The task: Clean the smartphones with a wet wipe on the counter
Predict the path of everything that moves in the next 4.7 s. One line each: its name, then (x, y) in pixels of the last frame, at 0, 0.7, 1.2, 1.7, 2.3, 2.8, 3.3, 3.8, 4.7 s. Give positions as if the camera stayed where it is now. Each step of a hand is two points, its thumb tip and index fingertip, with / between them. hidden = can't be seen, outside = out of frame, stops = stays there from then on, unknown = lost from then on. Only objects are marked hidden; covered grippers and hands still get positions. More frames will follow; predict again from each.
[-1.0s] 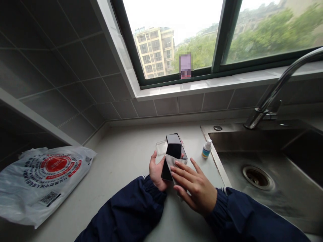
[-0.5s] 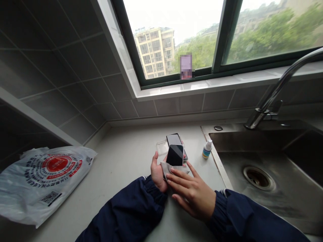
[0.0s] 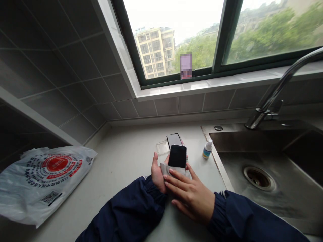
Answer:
lilac smartphone: (177, 163) (180, 164) (183, 176) (180, 172) (183, 178) (181, 174) (182, 177) stops
white wet wipe: (172, 172) (175, 168) (187, 157) (185, 161) (185, 167) stops
left hand: (158, 151)/(180, 151) (160, 153)/(183, 153) (171, 158)/(186, 154) (167, 156)/(181, 152) (174, 159)/(187, 157) (169, 156)/(185, 155) (172, 157)/(189, 157) stops
right hand: (175, 199)/(164, 184) (177, 188)/(168, 172) (184, 172)/(179, 155) (187, 169)/(183, 152) (187, 169)/(181, 155) (190, 165)/(188, 150) (188, 167)/(186, 153) (188, 167)/(185, 153) (187, 168)/(183, 154)

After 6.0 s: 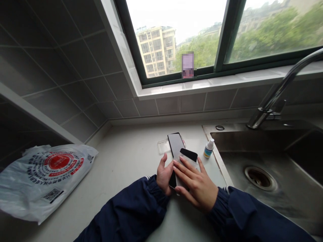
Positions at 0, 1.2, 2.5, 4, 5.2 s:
lilac smartphone: (184, 169) (179, 168) (179, 163) (173, 159) (180, 157)
white wet wipe: (182, 165) (185, 156) (174, 171) (180, 161) (194, 160)
left hand: (167, 153)/(186, 154) (163, 150)/(183, 149) (160, 151)/(180, 149) (168, 153)/(175, 148) (159, 149)/(170, 145)
right hand: (178, 186)/(172, 167) (185, 172)/(179, 158) (176, 193)/(166, 183) (190, 175)/(182, 166) (193, 160)/(190, 157)

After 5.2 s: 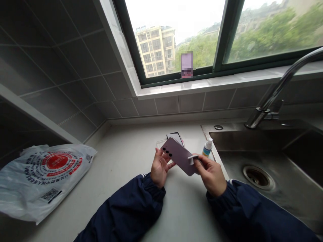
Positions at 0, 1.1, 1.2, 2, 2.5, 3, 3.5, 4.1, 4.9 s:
lilac smartphone: (179, 157) (173, 166) (173, 166) (171, 167) (174, 173) (178, 185) stops
white wet wipe: (192, 159) (184, 169) (184, 170) (182, 172) (196, 159) (201, 157) (188, 170) (180, 171) (176, 168)
left hand: (158, 148)/(169, 145) (154, 153)/(179, 153) (155, 152)/(179, 153) (154, 150)/(179, 155) (160, 150)/(184, 163) (172, 155)/(195, 182) (173, 155)/(195, 176) (171, 153)/(196, 164) (171, 155)/(190, 157)
right hand: (192, 160)/(189, 157) (183, 170)/(180, 172) (183, 171)/(181, 173) (181, 173)/(179, 174) (198, 154)/(193, 150) (205, 147)/(200, 145) (192, 171)/(185, 158) (182, 176)/(178, 164) (178, 184)/(174, 161)

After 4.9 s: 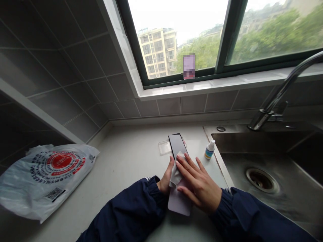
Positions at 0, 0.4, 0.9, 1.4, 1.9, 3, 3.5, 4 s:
lilac smartphone: (181, 186) (181, 186) (178, 179) (180, 186) (181, 186) (181, 187) (181, 186) (181, 183)
white wet wipe: (178, 169) (178, 172) (175, 183) (176, 173) (177, 171) (178, 169) (178, 171) (182, 166)
left hand: (173, 156)/(192, 158) (172, 155)/(193, 161) (168, 154)/(189, 164) (171, 156)/(191, 161) (171, 155)/(191, 159) (171, 156)/(193, 160) (170, 155)/(190, 158) (169, 154)/(191, 161)
right hand: (180, 185)/(176, 162) (181, 188)/(173, 167) (180, 192)/(169, 178) (180, 185)/(173, 167) (182, 182)/(176, 164) (182, 180)/(177, 162) (184, 179)/(178, 162) (183, 181)/(178, 171)

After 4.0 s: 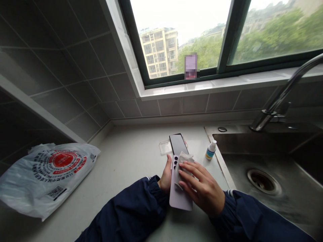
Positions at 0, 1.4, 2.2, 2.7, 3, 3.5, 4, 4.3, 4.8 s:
lilac smartphone: (181, 183) (177, 177) (181, 184) (175, 172) (174, 173) (179, 180) (174, 173) (173, 172) (173, 170)
white wet wipe: (183, 166) (176, 185) (178, 166) (176, 179) (180, 168) (181, 163) (175, 179) stops
left hand: (170, 154)/(192, 161) (166, 153)/(187, 167) (170, 155)/(190, 162) (160, 152)/(183, 163) (163, 152)/(184, 156) (169, 154)/(187, 155) (163, 151)/(183, 162) stops
right hand: (183, 181)/(179, 172) (179, 211)/(169, 195) (180, 192)/(173, 170) (181, 201)/(174, 192) (184, 187)/(176, 176) (184, 182)/(178, 164) (179, 200)/(174, 193) (179, 201)/(174, 195) (179, 197)/(174, 194)

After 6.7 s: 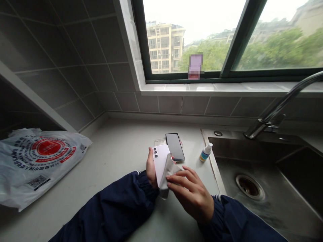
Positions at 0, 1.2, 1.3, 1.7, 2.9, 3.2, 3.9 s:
lilac smartphone: (163, 166) (152, 145) (151, 144) (156, 146) (160, 147) (158, 145) (158, 145)
white wet wipe: (170, 174) (167, 187) (167, 187) (167, 189) (182, 172) (183, 163) hidden
right hand: (175, 186)/(168, 185) (177, 186)/(170, 183) (177, 187)/(170, 183) (176, 188)/(169, 185) (182, 168)/(185, 171) (176, 162)/(181, 151) (172, 155)/(183, 143)

